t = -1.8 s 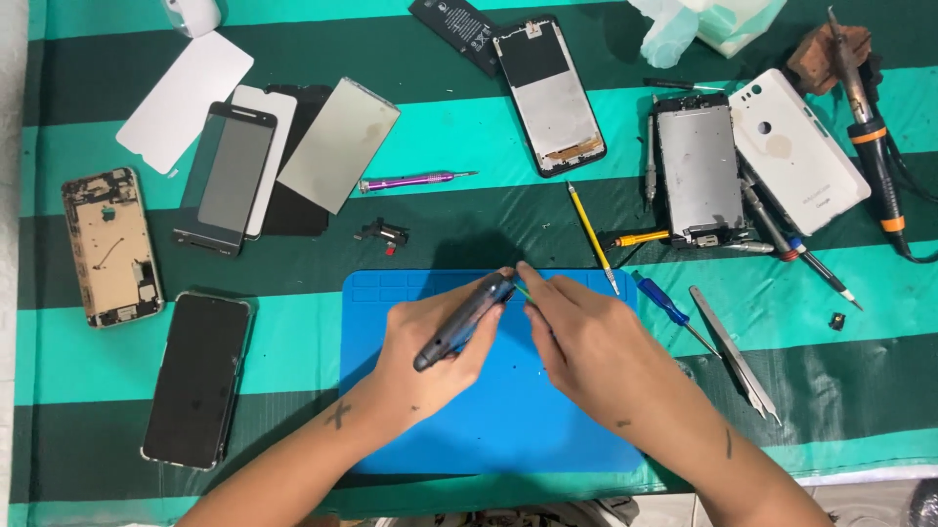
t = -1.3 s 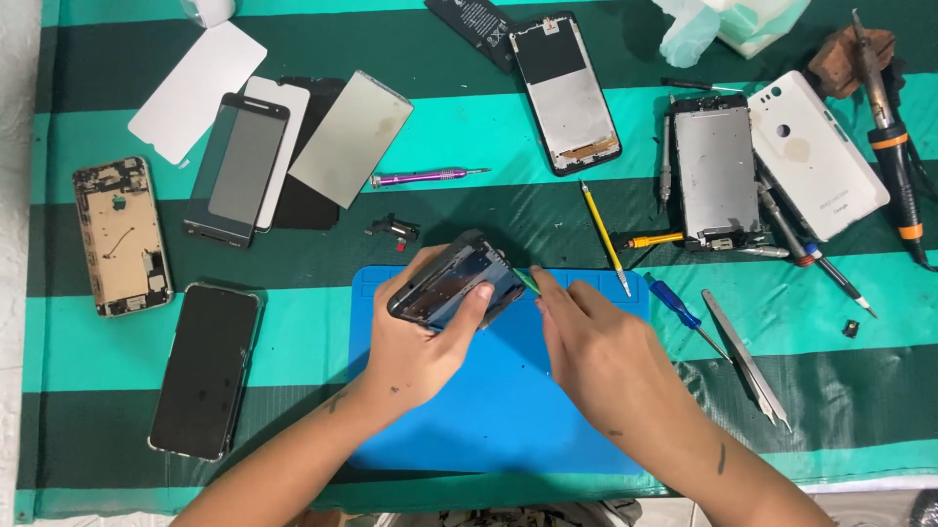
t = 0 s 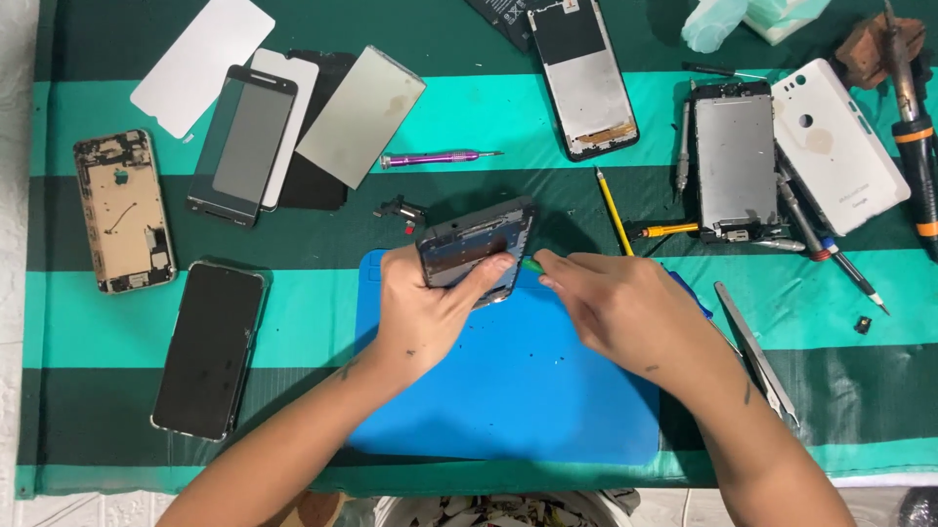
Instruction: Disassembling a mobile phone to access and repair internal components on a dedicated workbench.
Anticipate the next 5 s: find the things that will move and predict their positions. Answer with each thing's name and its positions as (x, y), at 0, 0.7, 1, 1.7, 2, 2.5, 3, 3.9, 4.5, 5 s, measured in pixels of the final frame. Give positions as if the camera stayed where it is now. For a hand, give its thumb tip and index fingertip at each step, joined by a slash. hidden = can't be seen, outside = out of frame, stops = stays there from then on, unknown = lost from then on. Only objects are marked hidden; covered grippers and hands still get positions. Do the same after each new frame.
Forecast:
dark gray smartphone: (476, 252) (485, 286) (480, 277) (478, 245) (462, 230) (463, 239) (459, 248) (486, 225) (492, 222) (491, 240)
green plastic pry tool: (536, 266) (546, 325) (546, 316) (519, 310) (557, 242) (624, 281) stops
left hand: (504, 264)/(497, 253) (508, 299)/(503, 270) (479, 259)/(479, 242) (485, 246)/(473, 184) (458, 227)/(472, 176) (456, 236)/(452, 167) (452, 254)/(460, 168) (466, 254)/(480, 193) (453, 238)/(455, 170) (422, 221)/(470, 177)
right hand: (550, 294)/(537, 262) (558, 336)/(570, 351) (538, 327)/(555, 346) (517, 303)/(505, 293) (581, 253)/(568, 226) (464, 291)/(463, 192) (459, 323)/(475, 193) (471, 309)/(500, 188) (486, 310)/(526, 187) (485, 327)/(524, 193)

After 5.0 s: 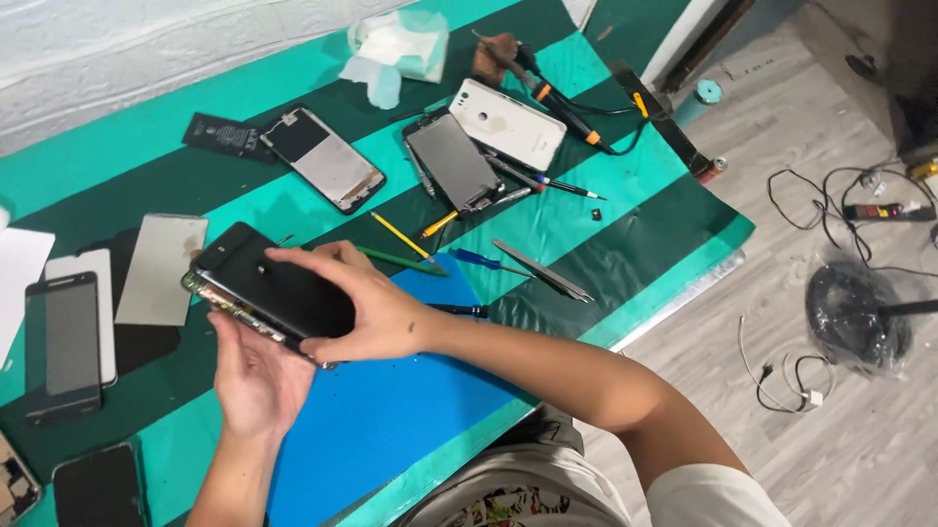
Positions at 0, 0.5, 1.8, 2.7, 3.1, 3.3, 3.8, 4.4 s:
dark gray smartphone: (273, 290) (264, 294) (275, 280) (277, 278) (277, 278) (277, 279) (279, 278) (318, 215)
left hand: (211, 304)/(234, 257) (215, 307)/(256, 262) (261, 295)/(213, 258) (258, 296)/(205, 258) (255, 300)/(211, 260) (256, 297)/(212, 261) (255, 300)/(211, 261) (234, 296)/(214, 252)
right hand: (301, 352)/(271, 246) (298, 375)/(264, 263) (294, 293)/(269, 249) (303, 295)/(278, 250) (310, 295)/(280, 255) (307, 295)/(279, 254) (311, 287)/(280, 253) (356, 198)/(328, 197)

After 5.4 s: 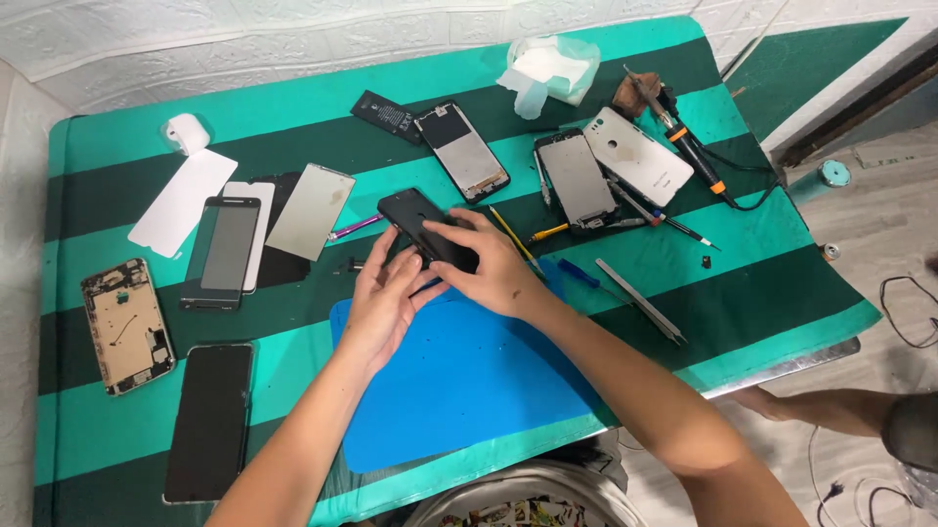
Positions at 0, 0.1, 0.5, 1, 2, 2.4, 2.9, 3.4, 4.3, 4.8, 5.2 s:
dark gray smartphone: (428, 231) (428, 232) (407, 238) (412, 253) (431, 276) (438, 276) (436, 268) (422, 275) (415, 291) (419, 318) (416, 324)
left hand: (415, 260)/(395, 227) (418, 260)/(394, 224) (414, 263)/(365, 218) (426, 291)/(333, 207) (442, 334)/(384, 278) (455, 321)/(418, 275) (454, 307)/(416, 251) (397, 272)/(370, 230) (354, 246)/(401, 244) (390, 252)/(402, 228) (414, 296)/(419, 247)
right hand: (435, 263)/(426, 223) (436, 261)/(424, 224) (429, 272)/(407, 235) (454, 264)/(427, 231) (453, 325)/(432, 237) (476, 298)/(436, 233) (453, 290)/(432, 228) (449, 277)/(422, 233) (506, 238)/(519, 235) (499, 235)/(484, 228) (486, 268)/(491, 253)

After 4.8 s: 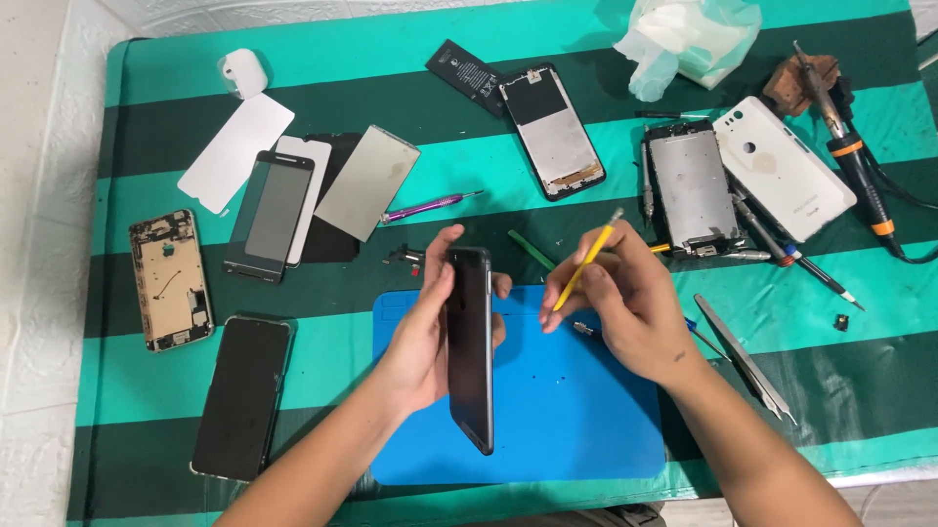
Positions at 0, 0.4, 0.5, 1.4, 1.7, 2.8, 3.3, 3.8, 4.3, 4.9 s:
dark gray smartphone: (471, 347) (467, 361) (470, 367) (464, 370) (463, 371) (470, 367) (465, 354) (454, 326) (446, 312) (435, 299)
yellow metal-tipped pry tool: (583, 265) (626, 282) (637, 294) (637, 400) (641, 409) (633, 391) (623, 354) (606, 328) (591, 320) (566, 307)
left hand: (449, 264)/(467, 233) (470, 335)/(483, 259) (471, 343)/(480, 265) (509, 420)/(433, 339) (504, 412)/(416, 368) (498, 404)/(437, 377) (502, 395)/(431, 344) (492, 367)/(420, 308) (481, 347)/(412, 285) (462, 308)/(384, 253)
right hand: (587, 269)/(570, 256) (565, 316)/(577, 300) (574, 322)/(585, 306) (536, 404)/(586, 396) (543, 415)/(597, 408) (533, 403)/(589, 390) (526, 378)/(578, 361) (522, 352)/(568, 335) (510, 338)/(549, 328) (485, 331)/(520, 314)

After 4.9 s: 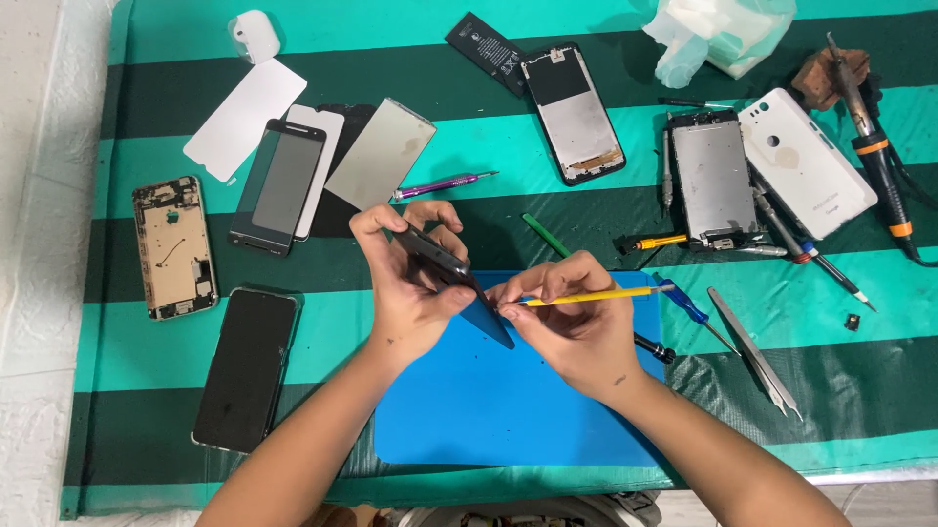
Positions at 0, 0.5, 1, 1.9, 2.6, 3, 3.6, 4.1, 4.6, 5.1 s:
dark gray smartphone: (451, 281) (443, 274) (435, 265) (432, 262) (434, 275) (443, 280) (453, 256) (449, 274) (465, 273) (499, 305)
yellow metal-tipped pry tool: (589, 296) (574, 289) (564, 284) (552, 283) (579, 222) stops
left hand: (480, 292)/(401, 231) (446, 246)/(385, 203) (418, 222)/(374, 194) (432, 213)/(371, 199) (390, 210)/(405, 209) (399, 212)/(442, 214) (461, 256)/(407, 171) (459, 297)/(394, 166) (485, 339)/(437, 174) (510, 390)/(481, 211)
right hand: (501, 316)/(538, 301) (495, 311)/(526, 297) (500, 312)/(524, 292) (501, 329)/(510, 305) (493, 352)/(479, 270) (489, 351)/(462, 306) (512, 330)/(502, 280) (516, 348)/(492, 297) (500, 366)/(484, 273) (534, 336)/(530, 269)

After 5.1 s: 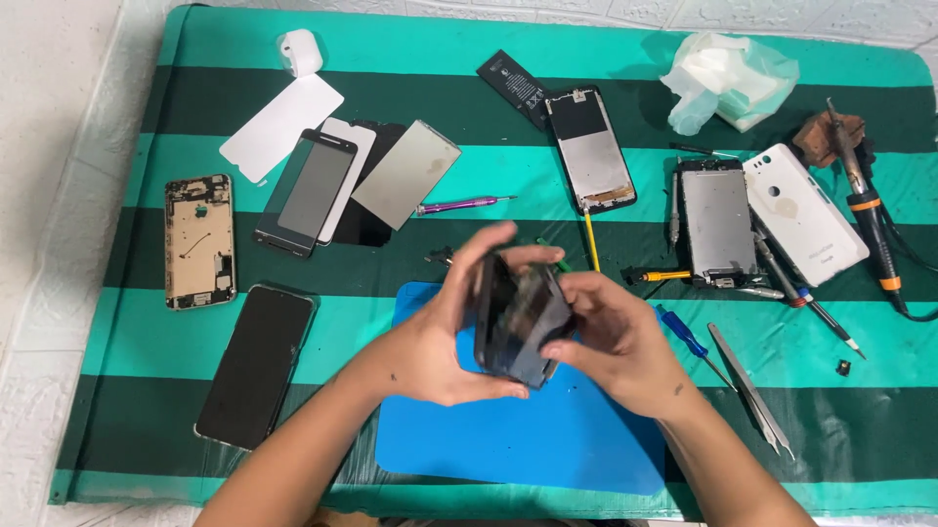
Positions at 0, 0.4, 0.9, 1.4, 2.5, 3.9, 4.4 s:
dark gray smartphone: (520, 319) (557, 398) (573, 404) (560, 417) (571, 409) (579, 420) (607, 423)
left hand: (528, 399)/(515, 229) (552, 408)/(578, 389) (559, 448)/(593, 376) (552, 438)/(583, 433) (556, 474)/(566, 463) (554, 464)/(547, 461) (565, 475)/(554, 482)
right hand: (548, 352)/(549, 289) (610, 392)/(596, 388) (622, 428)/(596, 432) (600, 443)/(597, 429) (581, 459)/(594, 472) (584, 495)/(589, 473) (638, 510)/(619, 459)

